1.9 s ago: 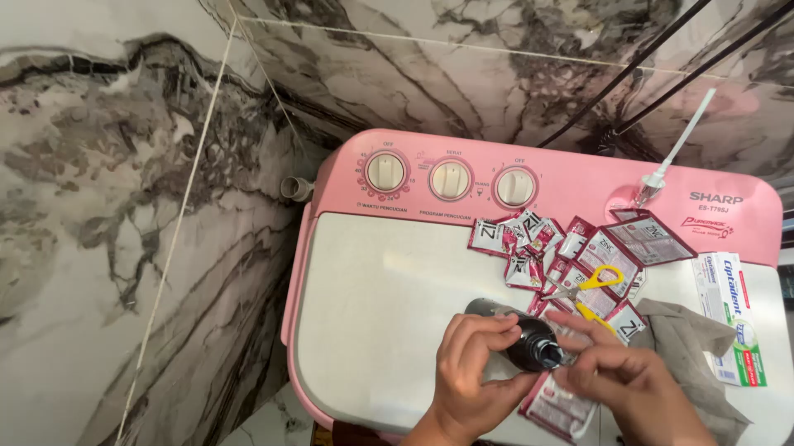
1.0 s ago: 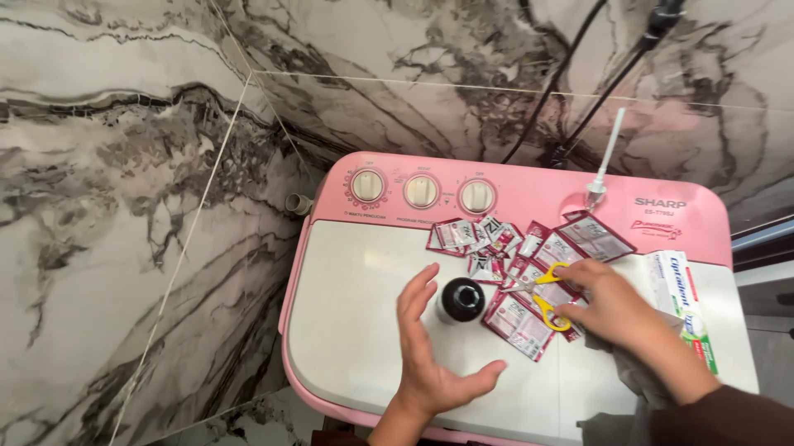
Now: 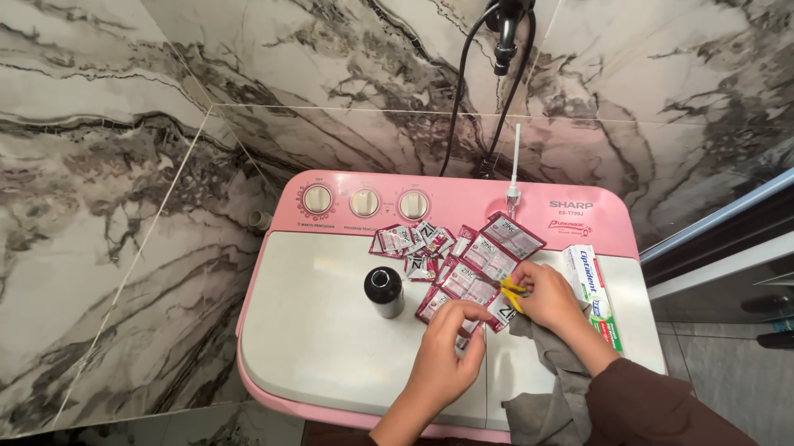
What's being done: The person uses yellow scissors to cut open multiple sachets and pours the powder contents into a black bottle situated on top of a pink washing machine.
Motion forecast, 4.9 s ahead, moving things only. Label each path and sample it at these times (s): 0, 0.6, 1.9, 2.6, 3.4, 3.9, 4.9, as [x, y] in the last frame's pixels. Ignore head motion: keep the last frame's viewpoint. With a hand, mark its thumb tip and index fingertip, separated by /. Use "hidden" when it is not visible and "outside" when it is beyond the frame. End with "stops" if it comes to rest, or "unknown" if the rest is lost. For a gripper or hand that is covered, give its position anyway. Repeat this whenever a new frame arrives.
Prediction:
yellow scissors: [509, 290] [542, 264] [505, 326] [485, 295] [460, 248] [452, 250] [481, 331]
single maroon and white sachet: [501, 312] [491, 312] [440, 297] [434, 272] [424, 225] [408, 227] [402, 252]
left hand: [481, 332]/[484, 319] [495, 306]/[491, 303] [445, 287]/[452, 287] [437, 262]/[446, 264] [429, 217]/[435, 228] [409, 217]/[417, 226] [412, 263]/[407, 256]
right hand: [506, 298]/[517, 284] [519, 294]/[522, 270] [502, 364]/[510, 339] [480, 318]/[486, 313] [458, 258]/[461, 265] [447, 265]/[455, 276] [427, 239]/[409, 250]

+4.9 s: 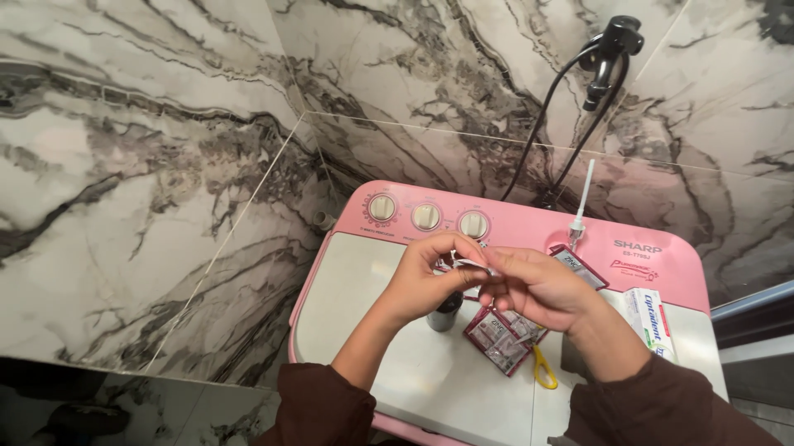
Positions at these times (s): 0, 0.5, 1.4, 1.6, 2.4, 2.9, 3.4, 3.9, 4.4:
single maroon and white sachet: [469, 265] [461, 265] [453, 268] [452, 270] [452, 271] [457, 273] [453, 274] [457, 272] [460, 276]
left hand: [483, 276]/[478, 268] [437, 269]/[433, 247] [436, 273]/[437, 261] [436, 276]/[437, 264] [436, 275]/[437, 263] [438, 276]/[437, 266] [442, 280]/[438, 270] stops
right hand: [496, 256]/[474, 265] [478, 256]/[470, 241] [467, 263]/[461, 252] [465, 271]/[455, 252] [459, 266]/[450, 259] [477, 271]/[453, 262] [483, 275]/[456, 267] [470, 277]/[452, 267] [466, 279]/[456, 272]

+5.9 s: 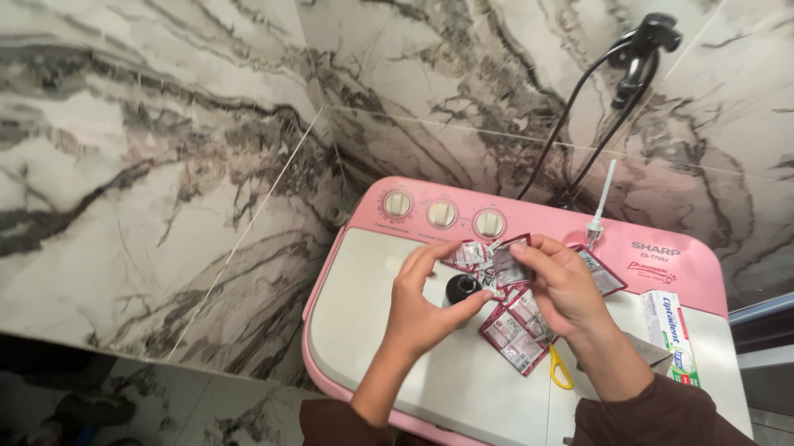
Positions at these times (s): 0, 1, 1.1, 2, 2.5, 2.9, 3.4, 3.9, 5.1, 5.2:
single maroon and white sachet: [511, 263] [512, 309] [510, 306] [505, 323] [502, 311] [500, 304] [501, 299] stops
left hand: [485, 295]/[456, 245] [490, 315]/[494, 312] [490, 315]/[493, 312] [499, 331]/[498, 337] [490, 317]/[498, 323] [489, 308]/[497, 314] [491, 303]/[502, 309] [493, 302]/[504, 307] [498, 302]/[510, 302] [498, 301]/[510, 302]
right hand: [519, 251]/[513, 244] [518, 307]/[511, 305] [516, 305]/[506, 303] [509, 334]/[495, 327] [500, 315]/[497, 314] [493, 300]/[500, 307] [495, 286]/[512, 297] [489, 283]/[509, 294] [482, 287]/[505, 294] [483, 287]/[506, 292]

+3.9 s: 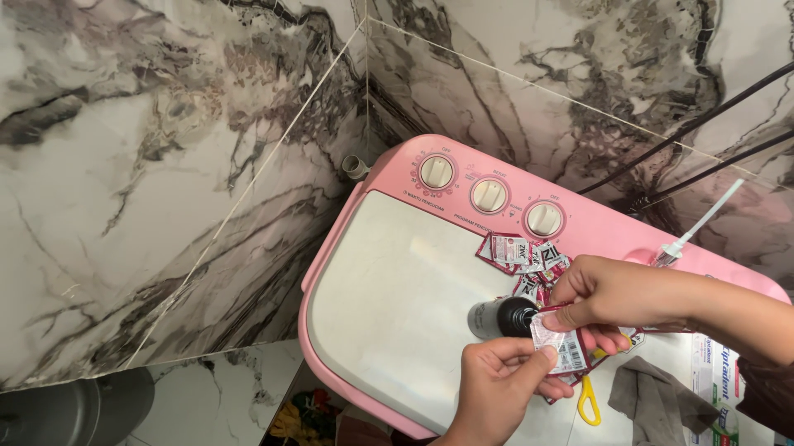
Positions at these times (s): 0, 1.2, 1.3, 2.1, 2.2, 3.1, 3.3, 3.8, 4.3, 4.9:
single maroon and white sachet: [560, 344] [562, 340] [562, 339] [559, 343] [560, 344] [578, 368] [594, 377] [611, 404] [637, 443] [629, 436]
left hand: [551, 352]/[560, 357] [555, 351]/[568, 352] [556, 351]/[570, 353] [553, 355]/[566, 354] [554, 356]/[567, 356] [567, 380]/[578, 384] [577, 397]/[579, 388] [594, 410]/[594, 399] [620, 443]/[621, 440] [613, 437]/[610, 430]
right hand: [548, 323]/[572, 345] [536, 325]/[564, 341] [537, 324]/[567, 339] [541, 326]/[567, 337] [544, 326]/[566, 336] [566, 348]/[563, 359] [603, 384]/[580, 342] [684, 414]/[692, 351] [639, 425]/[658, 410] [640, 438]/[663, 434]

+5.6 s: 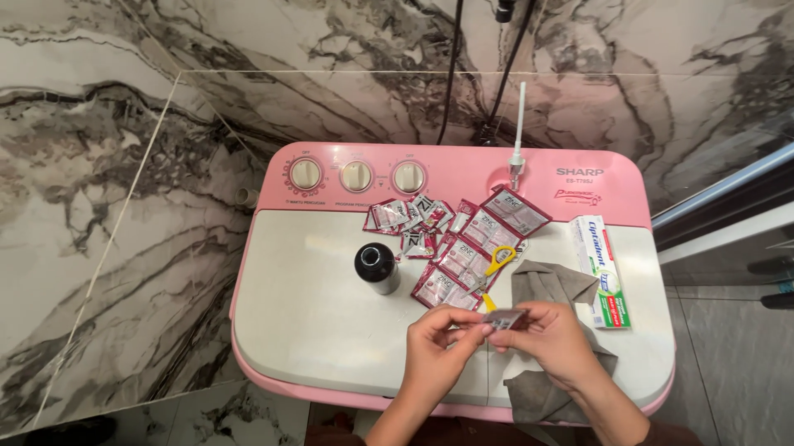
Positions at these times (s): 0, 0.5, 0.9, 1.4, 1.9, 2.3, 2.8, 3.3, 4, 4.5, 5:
single maroon and white sachet: [501, 320] [480, 332] [457, 329] [415, 328] [401, 325] [397, 311] [399, 299] [402, 300] [408, 297] [409, 298] [414, 304]
left hand: [485, 328]/[484, 318] [458, 345]/[459, 338] [434, 334]/[437, 326] [392, 338]/[395, 315] [380, 326]/[386, 321] [377, 295]/[380, 296] [372, 284]/[369, 288] [373, 287]/[366, 290] [377, 286]/[366, 293] stops
right hand: [498, 337]/[493, 321] [479, 344]/[475, 327] [456, 333]/[451, 328] [422, 335]/[418, 325] [401, 328]/[394, 313] [405, 293]/[405, 302] [405, 285]/[415, 298] [404, 284]/[425, 300] [414, 281]/[426, 288] [419, 282]/[426, 288] [432, 292]/[442, 297]

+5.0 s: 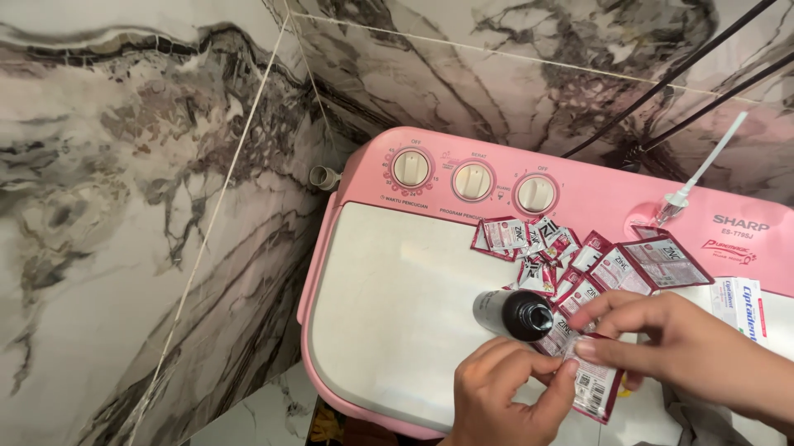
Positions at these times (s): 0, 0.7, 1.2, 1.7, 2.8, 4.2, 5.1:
black bottle: [512, 315] [512, 315] [512, 315] [533, 315] [532, 325] stops
single maroon and white sachet: [592, 379] [585, 353] [484, 298] [505, 298] [480, 291] [510, 314] [658, 401]
left hand: [569, 365]/[553, 372] [556, 362]/[549, 351] [464, 303]/[462, 301] [489, 301]/[499, 301] [467, 301]/[478, 294] [490, 319]/[490, 318] [642, 437]/[639, 427]
right hand: [592, 354]/[601, 360] [599, 386]/[586, 313] [568, 328]/[551, 252] [557, 336]/[548, 266] [526, 353]/[576, 286] [543, 356]/[570, 272] [643, 404]/[632, 371]

